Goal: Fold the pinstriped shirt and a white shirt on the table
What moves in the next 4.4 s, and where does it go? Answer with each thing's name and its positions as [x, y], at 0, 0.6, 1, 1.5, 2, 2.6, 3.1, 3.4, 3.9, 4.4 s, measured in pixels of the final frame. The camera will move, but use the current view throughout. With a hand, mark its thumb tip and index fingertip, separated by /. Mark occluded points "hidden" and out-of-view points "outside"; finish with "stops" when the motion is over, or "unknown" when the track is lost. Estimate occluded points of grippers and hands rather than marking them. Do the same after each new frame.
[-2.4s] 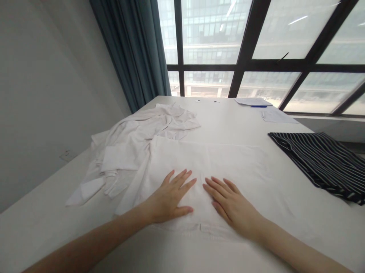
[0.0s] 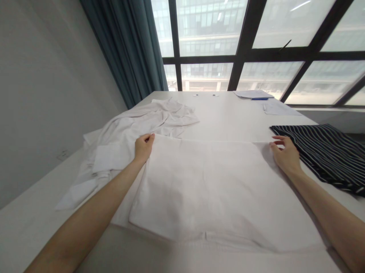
left hand: [154, 135]/[155, 141] [153, 135]/[154, 142] [153, 135]/[153, 142] [153, 137]/[154, 142] [152, 139]/[153, 139] [153, 141]/[154, 138] [177, 148]/[180, 138] [185, 158]/[186, 147] [177, 149]/[178, 141] [177, 149]/[178, 141]
right hand: [270, 143]/[271, 138] [268, 146]/[270, 134] [266, 146]/[265, 137] [266, 149]/[260, 141] [267, 149]/[260, 142] [244, 154]/[241, 145] [244, 154]/[242, 145] [244, 153]/[241, 145] [247, 153]/[244, 144] [241, 156]/[236, 147]

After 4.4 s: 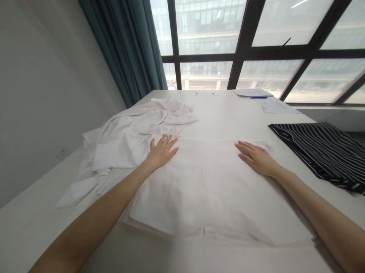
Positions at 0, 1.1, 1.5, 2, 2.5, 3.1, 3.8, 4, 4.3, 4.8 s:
right hand: [240, 154]/[235, 145] [250, 149]/[249, 142] [251, 149]/[252, 142] [246, 151]/[241, 144] [247, 150]/[245, 142] [249, 149]/[247, 141] [246, 151]/[241, 144] [246, 150]/[242, 143] [248, 148]/[247, 142] [252, 148]/[251, 142]

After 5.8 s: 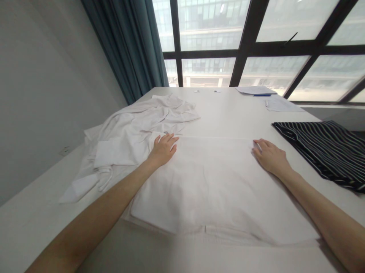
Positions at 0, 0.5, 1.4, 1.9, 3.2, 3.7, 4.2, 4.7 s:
right hand: [255, 147]/[253, 142] [252, 148]/[246, 141] [251, 149]/[245, 143] [228, 162]/[222, 152] [241, 153]/[236, 146] stops

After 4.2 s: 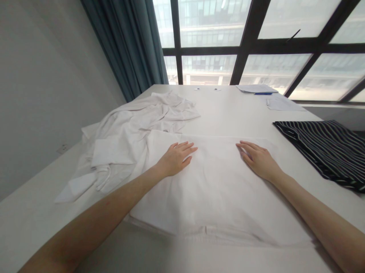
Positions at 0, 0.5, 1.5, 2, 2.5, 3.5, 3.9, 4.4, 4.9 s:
right hand: [242, 152]/[236, 146] [242, 152]/[237, 144] [242, 152]/[237, 144] [231, 149]/[221, 142] [215, 149]/[212, 139] [245, 147]/[242, 138] unknown

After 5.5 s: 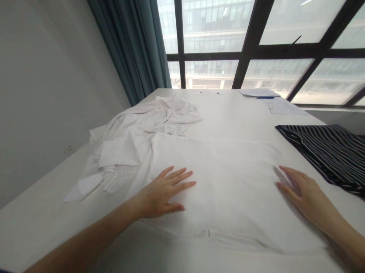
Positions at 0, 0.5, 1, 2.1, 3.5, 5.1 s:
folded white garment: [219, 186] [225, 187] [247, 188] [206, 190] [230, 161] [239, 164]
left hand: [186, 213]/[196, 184] [182, 199]/[191, 177] [181, 203]/[192, 184] [172, 130]/[177, 131] [191, 156]/[183, 161] [192, 160]/[181, 168]
right hand: [278, 181]/[277, 168] [285, 178]/[287, 167] [318, 171]/[316, 158] [186, 177]/[180, 155] [249, 174]/[242, 168] [284, 159]/[274, 168]

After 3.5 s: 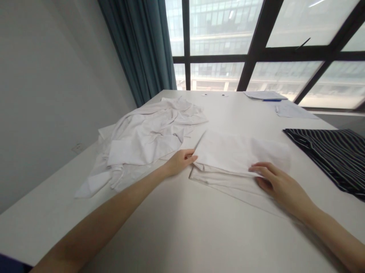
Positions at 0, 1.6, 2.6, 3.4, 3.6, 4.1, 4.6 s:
folded white garment: [237, 163] [246, 166] stops
left hand: [197, 157]/[189, 162] [198, 161]/[187, 168] [198, 172]/[190, 176] [210, 179]/[213, 177] [204, 180]/[215, 178] [210, 182]/[210, 182] [210, 181]/[209, 177]
right hand: [255, 177]/[248, 171] [293, 163]/[282, 172] [293, 178]/[282, 172] [289, 187]/[280, 185] [290, 187]/[281, 186] [288, 188]/[282, 192] [289, 186]/[285, 184]

